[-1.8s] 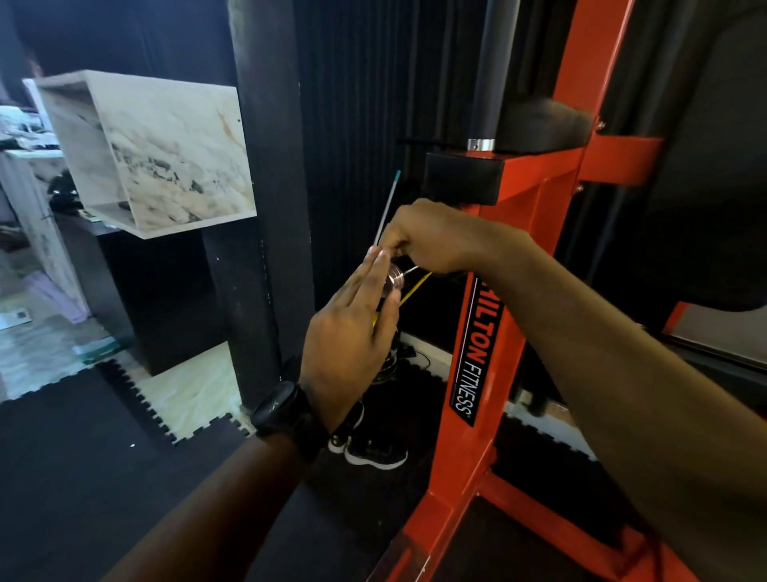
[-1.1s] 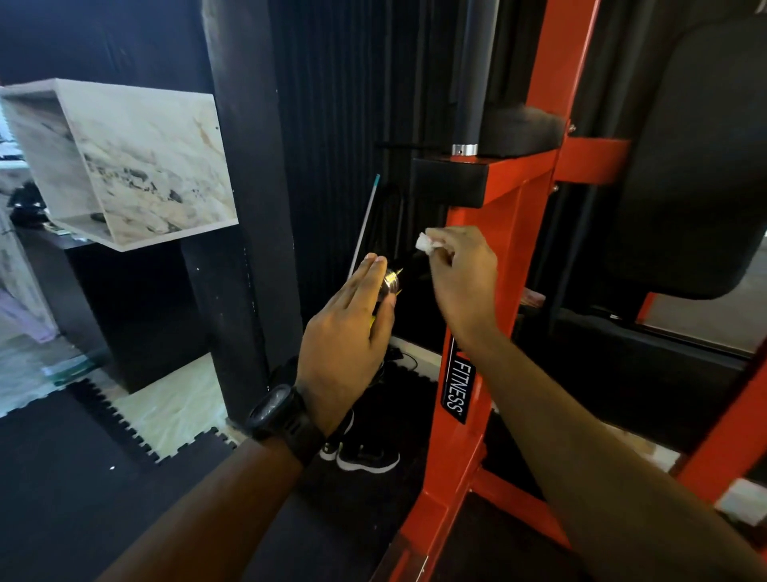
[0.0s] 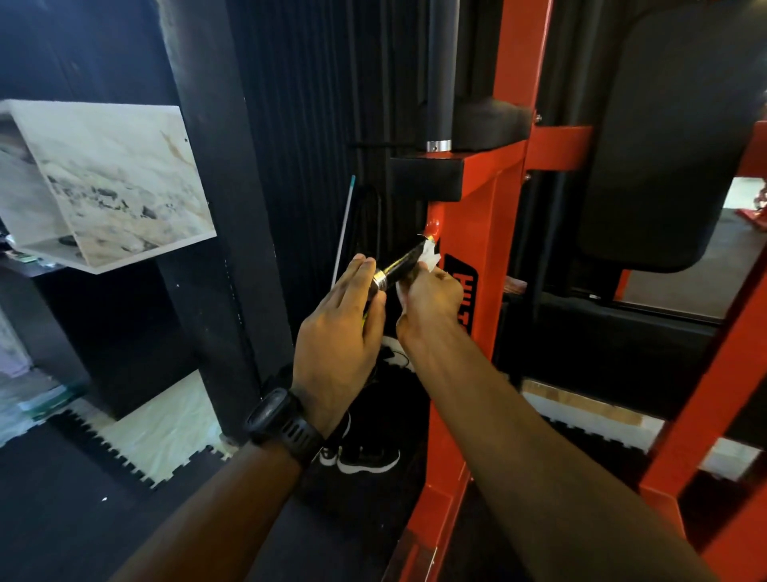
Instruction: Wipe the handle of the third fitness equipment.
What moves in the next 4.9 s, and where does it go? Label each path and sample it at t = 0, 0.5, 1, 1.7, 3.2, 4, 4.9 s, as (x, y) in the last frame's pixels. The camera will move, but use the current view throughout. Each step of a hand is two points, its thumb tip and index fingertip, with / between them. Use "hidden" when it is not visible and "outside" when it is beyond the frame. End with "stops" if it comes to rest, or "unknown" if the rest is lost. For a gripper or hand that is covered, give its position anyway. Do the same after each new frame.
crumpled white wipe: (428, 254) (411, 277) (384, 254) (391, 249) (411, 253) (398, 261) (374, 242)
right hand: (413, 269)/(406, 266) (385, 288)/(375, 284) (407, 269)/(395, 245) (409, 250)/(383, 255) (418, 262)/(407, 258) (392, 275)/(384, 262) (404, 255)/(363, 246)

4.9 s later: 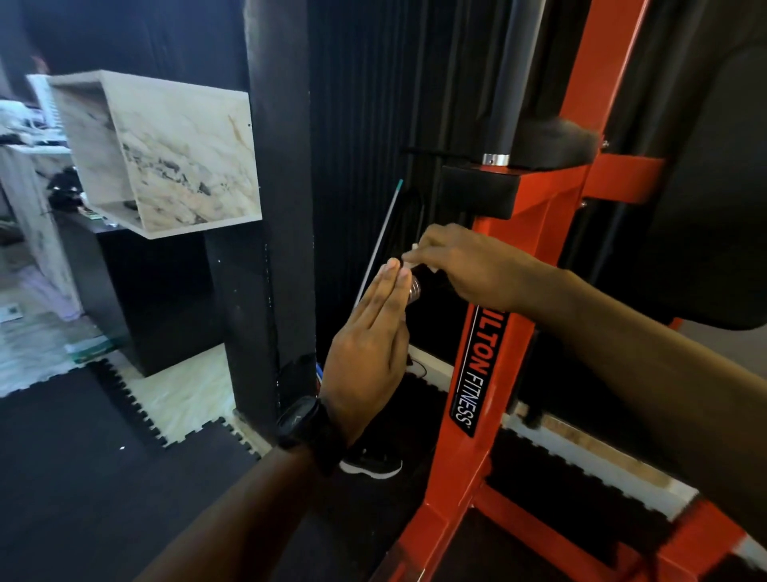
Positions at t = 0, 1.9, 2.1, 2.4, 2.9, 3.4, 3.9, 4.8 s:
crumpled white wipe: (413, 250) hidden (452, 280) (448, 283) (441, 250) (423, 247) (435, 229) (458, 192)

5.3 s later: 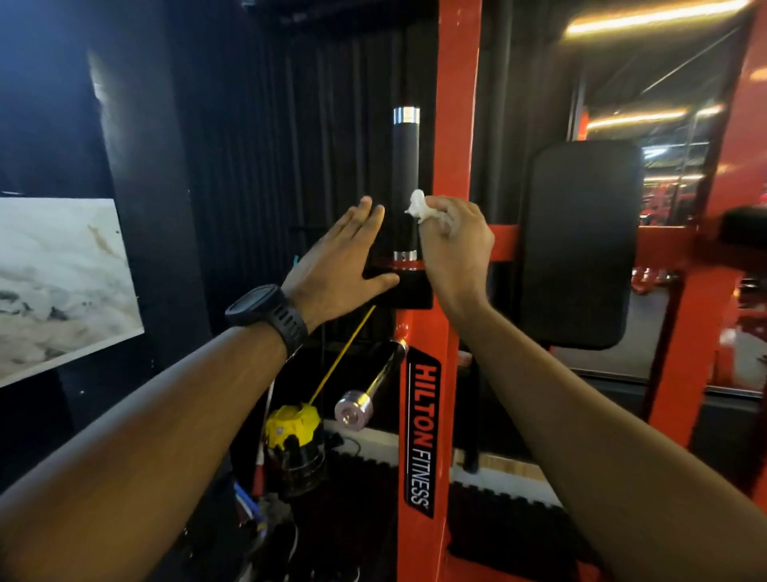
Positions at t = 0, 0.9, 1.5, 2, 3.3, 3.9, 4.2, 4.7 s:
crumpled white wipe: (421, 208) (387, 193) (405, 147) (399, 146) hidden (397, 172) (388, 175) (408, 144)
left hand: (396, 273)/(376, 203) (395, 287)/(390, 244) stops
right hand: (433, 216)/(427, 199) (414, 217)/(390, 191) (430, 180)/(403, 151) (413, 167)/(403, 151) (414, 166)/(390, 160) (415, 200)/(400, 166) (395, 200)/(397, 169) (408, 154)/(419, 119)

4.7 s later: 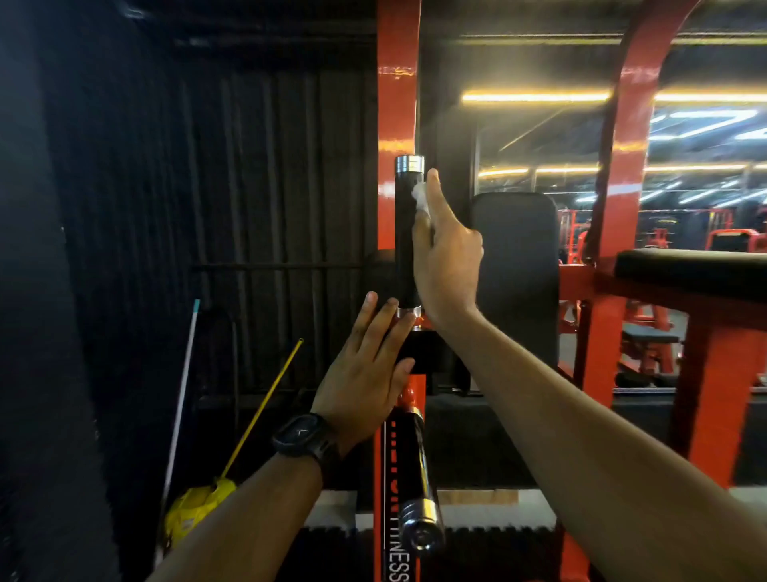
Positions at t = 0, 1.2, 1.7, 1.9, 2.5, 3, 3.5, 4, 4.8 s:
crumpled white wipe: (421, 196) (390, 233) (382, 247) (401, 230) (410, 230) (409, 189) (421, 183) (380, 229) (384, 225)
right hand: (422, 206)/(431, 171) (427, 244)/(393, 224) (425, 279)/(391, 257) (430, 239)/(416, 214) (408, 232)/(410, 218) (410, 204)/(414, 213) (423, 206)/(422, 180) (408, 256)/(385, 226) (416, 248)/(395, 214)

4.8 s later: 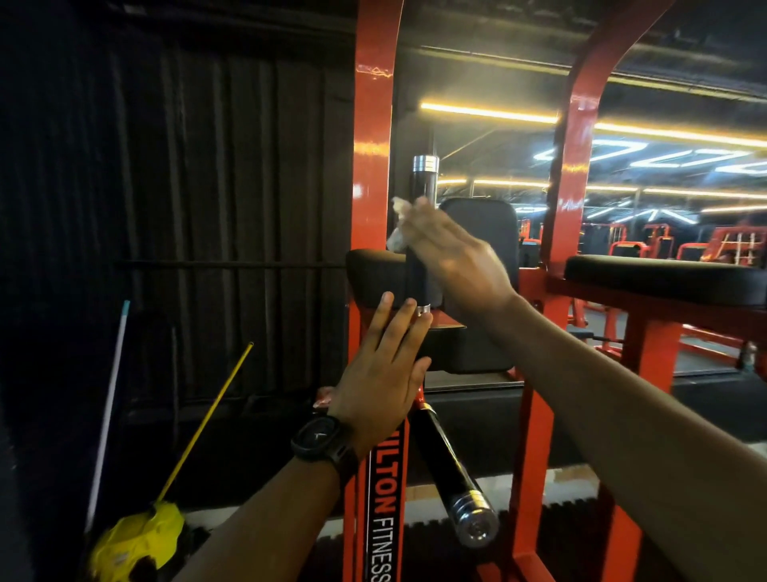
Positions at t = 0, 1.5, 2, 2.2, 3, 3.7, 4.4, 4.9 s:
crumpled white wipe: (399, 223) (430, 218) (429, 203) (409, 245) hidden hidden (425, 276) (434, 267)
right hand: (431, 247)/(410, 212) (433, 221)/(426, 251) (436, 226)/(426, 212) (449, 282)/(414, 257) (431, 273)/(407, 273) (411, 235)/(394, 232) (436, 280)/(421, 273) (440, 275)/(425, 287)

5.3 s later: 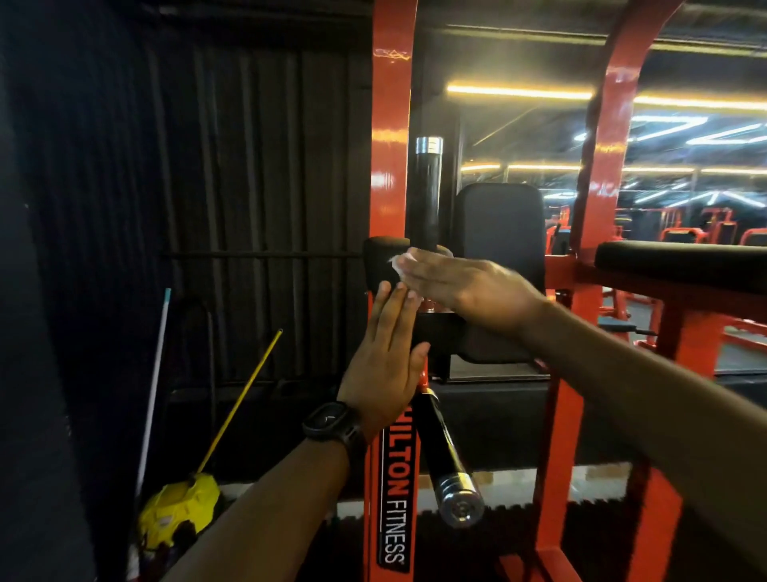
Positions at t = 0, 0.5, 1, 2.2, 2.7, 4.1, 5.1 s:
crumpled white wipe: (400, 263) (404, 251) (425, 192) (418, 229) (406, 257) (399, 171) (430, 252)
right hand: (446, 295)/(410, 270) (456, 256)/(419, 251) (434, 223)/(431, 185) (436, 252)/(427, 216) (459, 249)/(416, 240) (434, 193)/(416, 188) (442, 259)/(438, 249)

